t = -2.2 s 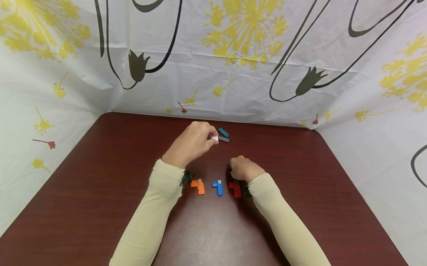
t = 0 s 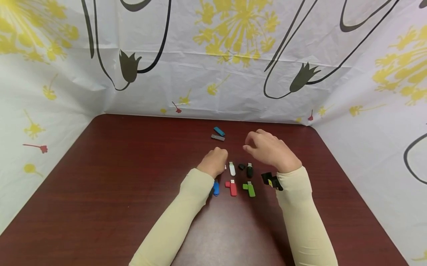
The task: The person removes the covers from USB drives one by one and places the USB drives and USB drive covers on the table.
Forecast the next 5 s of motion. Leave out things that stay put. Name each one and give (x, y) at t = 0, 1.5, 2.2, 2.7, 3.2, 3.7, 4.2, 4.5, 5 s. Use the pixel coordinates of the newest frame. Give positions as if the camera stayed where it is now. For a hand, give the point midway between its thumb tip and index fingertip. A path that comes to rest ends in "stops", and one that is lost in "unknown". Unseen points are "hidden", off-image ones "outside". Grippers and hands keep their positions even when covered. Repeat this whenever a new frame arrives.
gray USB drive: (220, 138) (220, 138) (220, 138) (220, 138) (217, 143) (214, 149) (214, 151) (213, 153) (213, 143)
gray USB drive cover: (213, 137) (213, 137) (213, 137) (213, 137) (212, 137) (212, 148) (211, 149) (210, 152) (209, 141)
left hand: (229, 164) (203, 128) (205, 123) stops
right hand: (249, 148) (251, 139) (228, 119) (221, 135) (218, 143) (220, 146) (221, 154) (222, 154) (218, 144)

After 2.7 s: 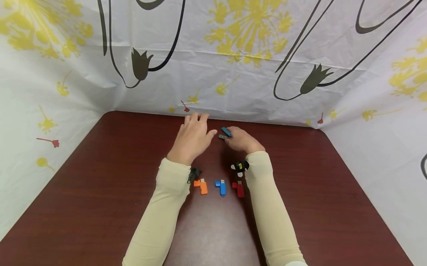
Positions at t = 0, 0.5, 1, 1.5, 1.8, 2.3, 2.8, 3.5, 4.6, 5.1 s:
gray USB drive: (223, 137) (224, 143) (224, 148) (223, 150) (222, 153) (223, 142) (224, 138) (227, 137) stops
gray USB drive cover: (220, 137) (220, 136) (220, 148) (220, 149) (219, 152) (218, 140) (217, 137) stops
right hand: (229, 135) (226, 143) (228, 146) (229, 155) (230, 155) (226, 144) (225, 139) (227, 138) (230, 140) (231, 139)

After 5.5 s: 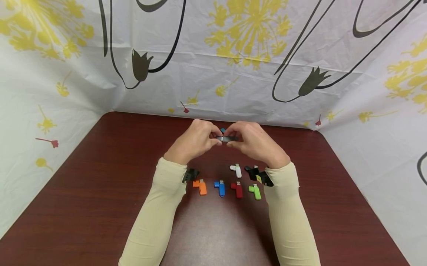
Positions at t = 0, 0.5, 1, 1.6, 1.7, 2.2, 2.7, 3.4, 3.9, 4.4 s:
gray USB drive: (228, 139) (247, 135) (232, 145) hidden hidden hidden hidden (222, 168) stops
gray USB drive cover: (220, 138) (203, 130) (208, 132) (210, 134) (210, 134) (211, 135) (212, 135) (212, 138) (213, 146) (215, 155)
left hand: (226, 140) (209, 133) (215, 135) (217, 136) (217, 136) (218, 137) (219, 137) (219, 140) (219, 149) (220, 158)
right hand: (230, 141) (249, 137) (238, 148) (225, 162) (224, 162) (224, 170) (224, 168) (233, 148) (244, 133) unknown

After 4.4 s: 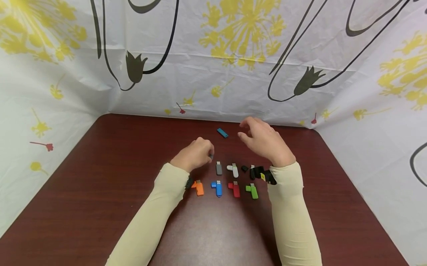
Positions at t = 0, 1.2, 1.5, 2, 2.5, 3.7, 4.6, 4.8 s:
gray USB drive cover: (211, 156) (214, 166) stops
teal USB drive: (223, 134) (223, 134) (223, 134) (223, 134) (223, 134) (223, 134) (220, 138) (220, 144)
teal USB drive cover: (219, 130) (219, 130) (219, 130) (219, 130) (219, 130) (219, 130) (217, 135) (216, 141)
left hand: (216, 158) (217, 167) (217, 166) (217, 162) (209, 140) (202, 134) stops

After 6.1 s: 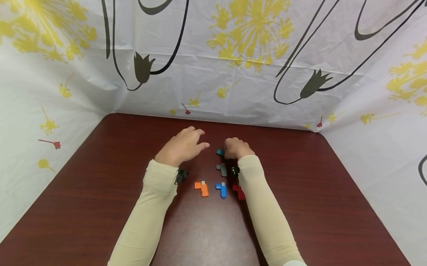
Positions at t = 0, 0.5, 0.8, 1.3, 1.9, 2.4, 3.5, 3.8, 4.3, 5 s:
teal USB drive: (223, 154) (225, 146) (225, 138) (224, 137) (225, 138) (227, 137) (253, 129) (245, 132) (222, 136) (205, 145)
teal USB drive cover: (219, 151) (219, 145) (217, 137) (215, 136) (217, 137) (218, 136) (192, 123) (199, 126) (202, 125) (204, 123)
right hand: (232, 155) (231, 148) (229, 141) (228, 139) (226, 140) (226, 140) (255, 132) (247, 134) (223, 138) (208, 147)

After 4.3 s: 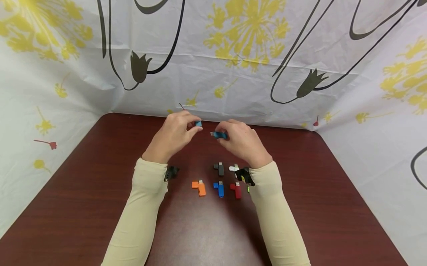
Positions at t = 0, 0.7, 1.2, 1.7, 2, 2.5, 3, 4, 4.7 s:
teal USB drive: (219, 135) (203, 144) hidden hidden hidden (202, 168) stops
teal USB drive cover: (199, 124) (201, 123) (200, 123) (202, 124) (202, 124) (204, 127) (199, 135) (198, 162) (198, 163)
left hand: (206, 126) (208, 125) (207, 125) (209, 127) (209, 127) (211, 129) (205, 138) (201, 164) (202, 165)
right hand: (220, 137) (206, 147) (201, 166) (204, 169) (204, 168) (208, 154) (224, 137) (238, 133) (238, 135)

